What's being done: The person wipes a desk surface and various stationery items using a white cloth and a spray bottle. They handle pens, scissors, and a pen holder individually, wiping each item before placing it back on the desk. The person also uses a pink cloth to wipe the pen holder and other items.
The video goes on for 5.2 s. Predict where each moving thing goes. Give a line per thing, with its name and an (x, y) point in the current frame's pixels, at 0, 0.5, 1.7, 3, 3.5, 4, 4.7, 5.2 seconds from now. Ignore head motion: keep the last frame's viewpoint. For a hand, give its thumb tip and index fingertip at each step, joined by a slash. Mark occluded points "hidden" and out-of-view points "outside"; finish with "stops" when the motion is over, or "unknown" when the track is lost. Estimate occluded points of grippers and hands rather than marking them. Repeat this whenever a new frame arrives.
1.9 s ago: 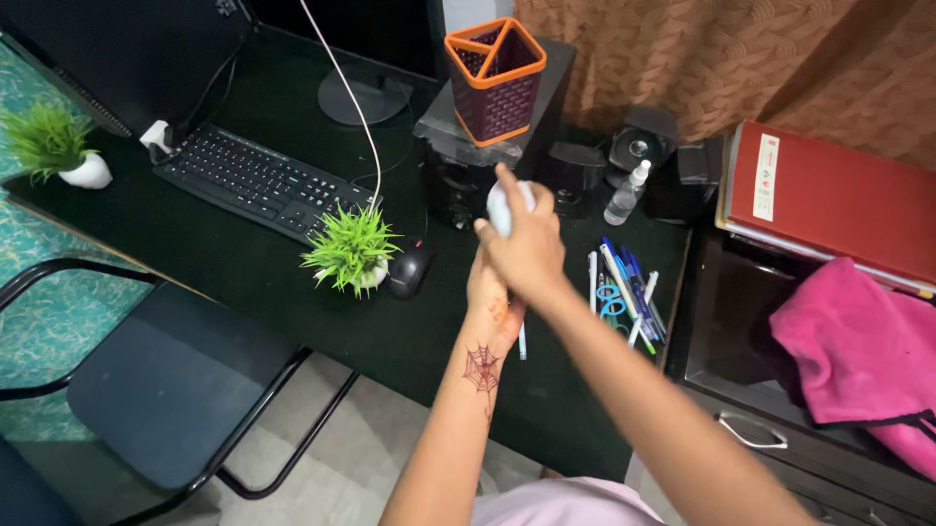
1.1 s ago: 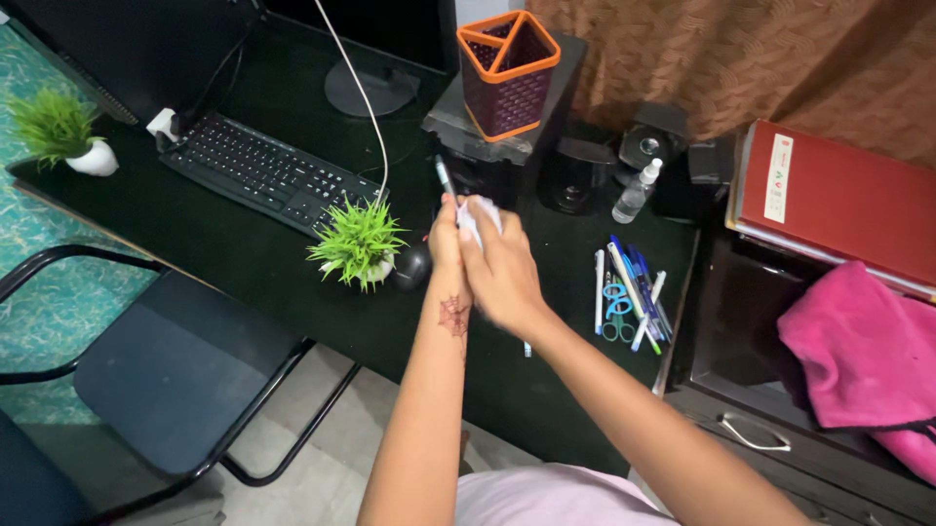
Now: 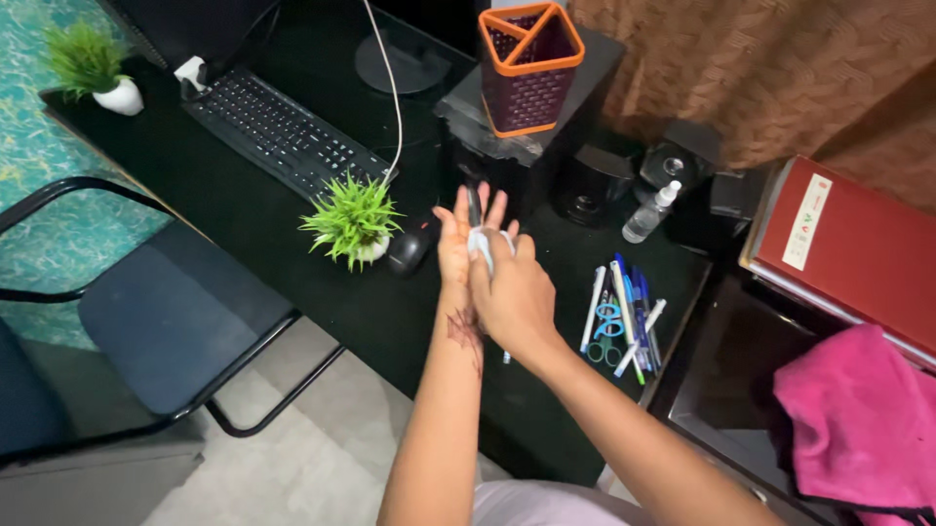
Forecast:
white cloth: (484, 245) (532, 357) (548, 247) (527, 346) (663, 385) (678, 370) (635, 288) (539, 295)
black pen: (474, 209) hidden hidden (501, 320) stops
light blue pen: (506, 357) (506, 357) (525, 293) (478, 283) (528, 295) (498, 317) stops
white pen with blue end: (592, 308) (592, 308) (592, 308) (592, 308) (592, 308) (610, 283) (564, 280) (522, 277)
left hand: (434, 214)/(464, 186) (497, 276)/(483, 261) (534, 269)/(541, 244) (482, 299)/(475, 280) (530, 323)/(523, 300) (609, 324)/(604, 295) (617, 324)/(616, 347) (512, 252)/(534, 262)
right hand: (475, 258)/(485, 234) (522, 324)/(522, 306) (547, 246)/(559, 229) (533, 308)/(541, 304) (672, 333)/(665, 329) (688, 342)/(681, 337) (626, 290)/(648, 259) (565, 256)/(548, 245)

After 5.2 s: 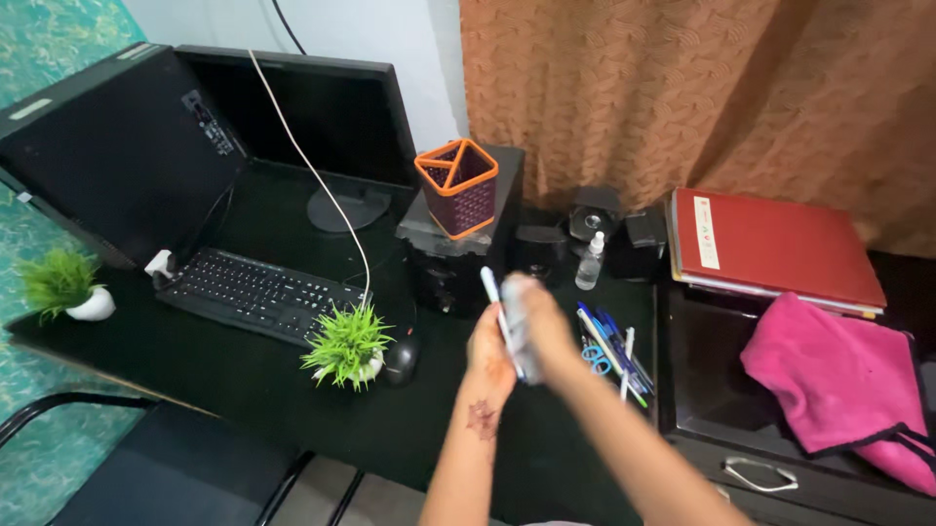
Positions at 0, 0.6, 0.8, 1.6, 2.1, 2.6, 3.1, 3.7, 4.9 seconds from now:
white cloth: (521, 330) (504, 240) (485, 301) (516, 304) (509, 221) (509, 246) (599, 341) (660, 334) (718, 381)
white pen with blue end: (502, 321) (480, 284) (472, 270) (471, 282) (530, 295) (522, 322) (484, 348) (484, 347) (479, 370)
left hand: (486, 303)/(507, 306) (477, 269)/(516, 254) (433, 272)/(463, 246) (469, 237)/(457, 217) (487, 250)/(526, 232) (481, 271)/(511, 252) (488, 359)/(452, 319) (494, 365)/(462, 342) (616, 332)/(598, 335)
right hand: (530, 289)/(513, 288) (488, 255)/(493, 226) (480, 317)/(483, 289) (509, 256)/(507, 275) (508, 229)/(504, 217) (505, 248)/(505, 238) (594, 296)/(592, 293) (651, 289)/(647, 286) (706, 338)/(696, 340)

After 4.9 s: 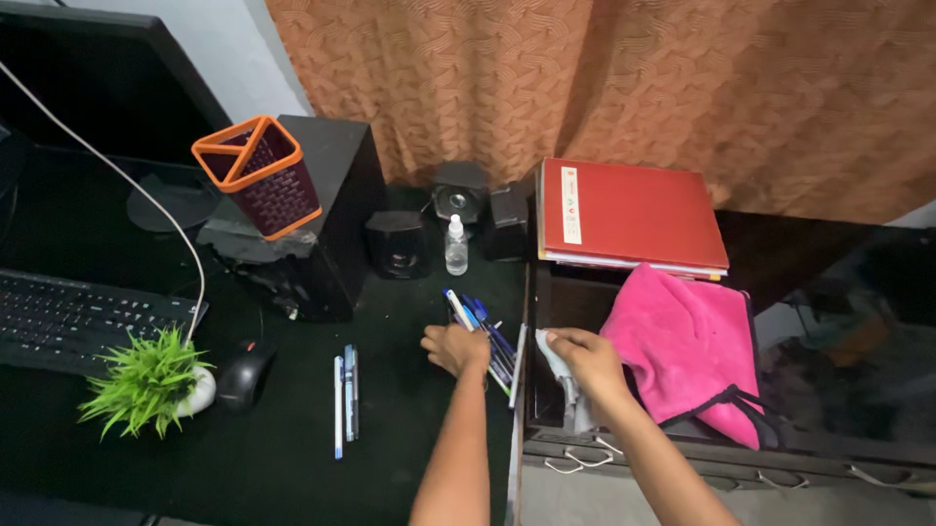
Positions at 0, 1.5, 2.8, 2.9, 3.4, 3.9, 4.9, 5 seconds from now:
white cloth: (566, 383) (320, 329) (316, 436) (355, 397) (394, 311) (375, 347) (332, 432) (383, 419)
cream white pen: (459, 311) hidden (332, 281) (325, 283) (381, 349) (348, 287) (301, 358) (326, 371)
left hand: (478, 331)/(461, 337) (331, 295)/(368, 283) (286, 300)/(325, 273) (308, 290)/(322, 274) (375, 334)/(379, 343) (355, 314)/(367, 297) (309, 358)/(299, 351) (326, 389)/(312, 377)
right hand: (552, 339)/(546, 339) (313, 347)/(324, 305) (293, 386)/(295, 358) (337, 356)/(332, 339) (368, 290)/(392, 279) (384, 286)/(369, 272) (330, 381)/(331, 370) (385, 373)/(388, 363)

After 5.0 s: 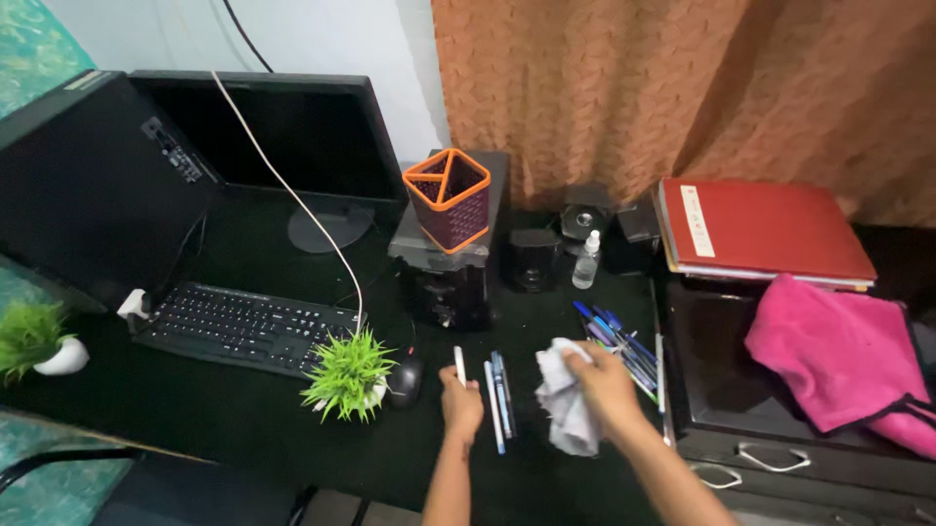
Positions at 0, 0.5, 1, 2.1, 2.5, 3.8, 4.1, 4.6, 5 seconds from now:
white cloth: (566, 397) (607, 404) (709, 349) (725, 312) (630, 293) (483, 268) (517, 303) (521, 309) (529, 232)
white pen with blue tip: (660, 373) (660, 373) (660, 373) (661, 324) (629, 317) hidden (520, 254) (542, 292) (558, 322)
left hand: (471, 383)/(457, 371) (484, 377)/(466, 373) (500, 379)/(474, 362) (656, 371)/(644, 347) (635, 337)/(636, 348) (479, 274)/(506, 251) (469, 263)/(516, 249) (485, 259)/(499, 245) (515, 260)/(554, 244)
right hand: (568, 355)/(562, 349) (608, 358)/(601, 360) (718, 303)/(705, 303) (728, 270)/(715, 270) (625, 260)/(616, 270) (488, 252)/(495, 219) (515, 278)/(523, 264) (527, 279)/(529, 255) (535, 228)/(553, 215)

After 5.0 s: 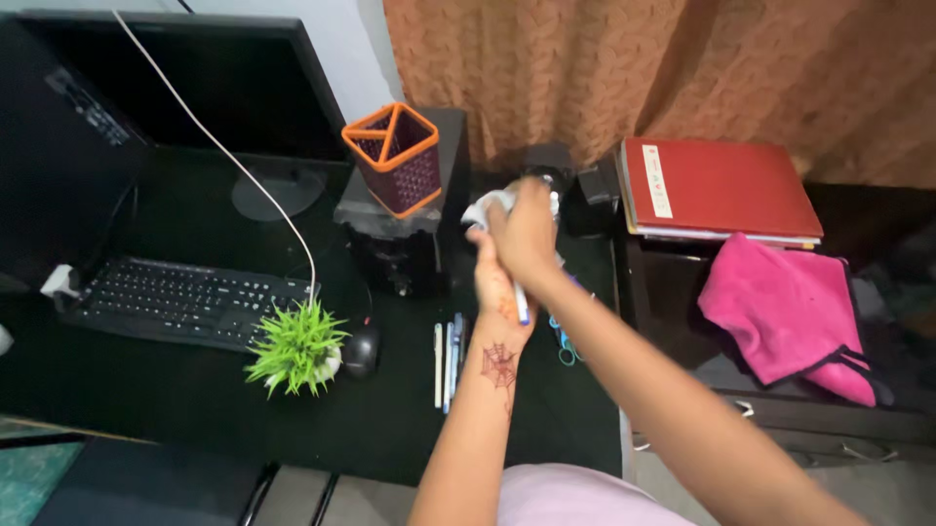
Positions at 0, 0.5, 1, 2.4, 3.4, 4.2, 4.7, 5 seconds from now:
white cloth: (488, 209) (456, 228) (470, 236) (512, 352) (652, 325) (613, 240) (544, 257) (558, 215)
white pen with blue tip: (521, 300) (483, 292) (486, 298) (441, 329) (447, 344) stops
dark blue pen: hidden hidden hidden hidden hidden hidden (534, 352) (508, 299)
left hand: (476, 238)/(516, 221) (430, 251)/(474, 229) (439, 260)/(484, 235) (463, 363)/(438, 345) (585, 304)/(572, 293) (604, 275)/(609, 270) (511, 211)/(522, 200) (529, 238)/(558, 229)
right hand: (494, 205)/(512, 190) (466, 235)/(453, 194) (471, 235)/(474, 228) (494, 314)/(492, 316) (650, 281)/(642, 280) (612, 246)/(615, 232) (541, 260)/(540, 239) (556, 215)/(563, 206)

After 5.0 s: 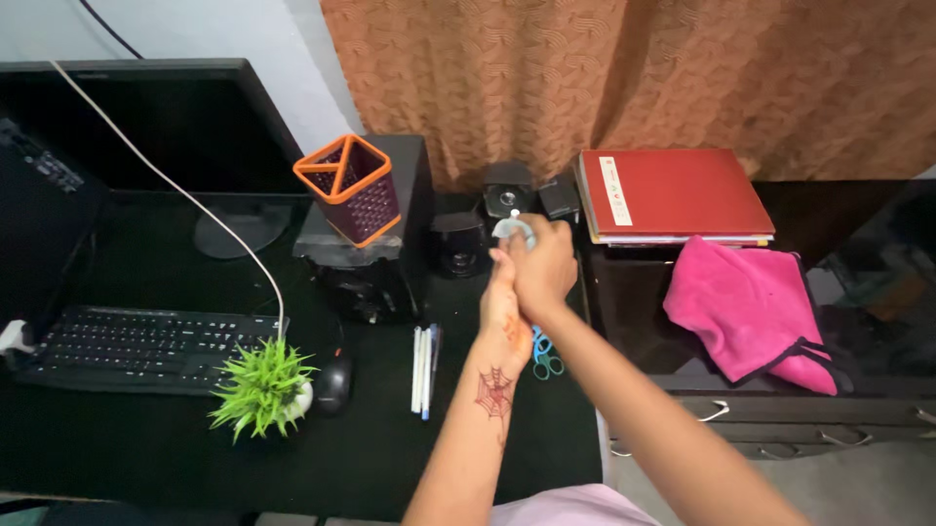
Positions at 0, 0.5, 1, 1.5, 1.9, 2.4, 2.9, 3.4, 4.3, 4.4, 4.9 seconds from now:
white cloth: (513, 231) (471, 334) (513, 282) (443, 285) (469, 209) (473, 282) (495, 262) (534, 318) (612, 321) (615, 322) (590, 315)
dark blue pen: (476, 317) (432, 240) (469, 347) (435, 216) (459, 187) (433, 267) (459, 358) (413, 348) (399, 368) stops
left hand: (489, 255)/(519, 244) (432, 247)/(441, 238) (511, 260)/(506, 294) (432, 228)/(435, 214) (441, 222)/(463, 191) (434, 247)/(419, 225) (487, 262)/(493, 286) (404, 359)/(405, 350) (516, 304)/(511, 295) (525, 301)/(517, 291) (537, 288)/(519, 271)
right hand: (511, 231)/(518, 221) (450, 296)/(448, 285) (489, 216)/(491, 229) (451, 279)/(442, 251) (468, 203)/(478, 190) (469, 251)/(473, 238) (471, 213)/(476, 227) (540, 251)/(545, 277) (626, 259)/(624, 278) (628, 261)/(627, 281) (589, 258)/(592, 275)

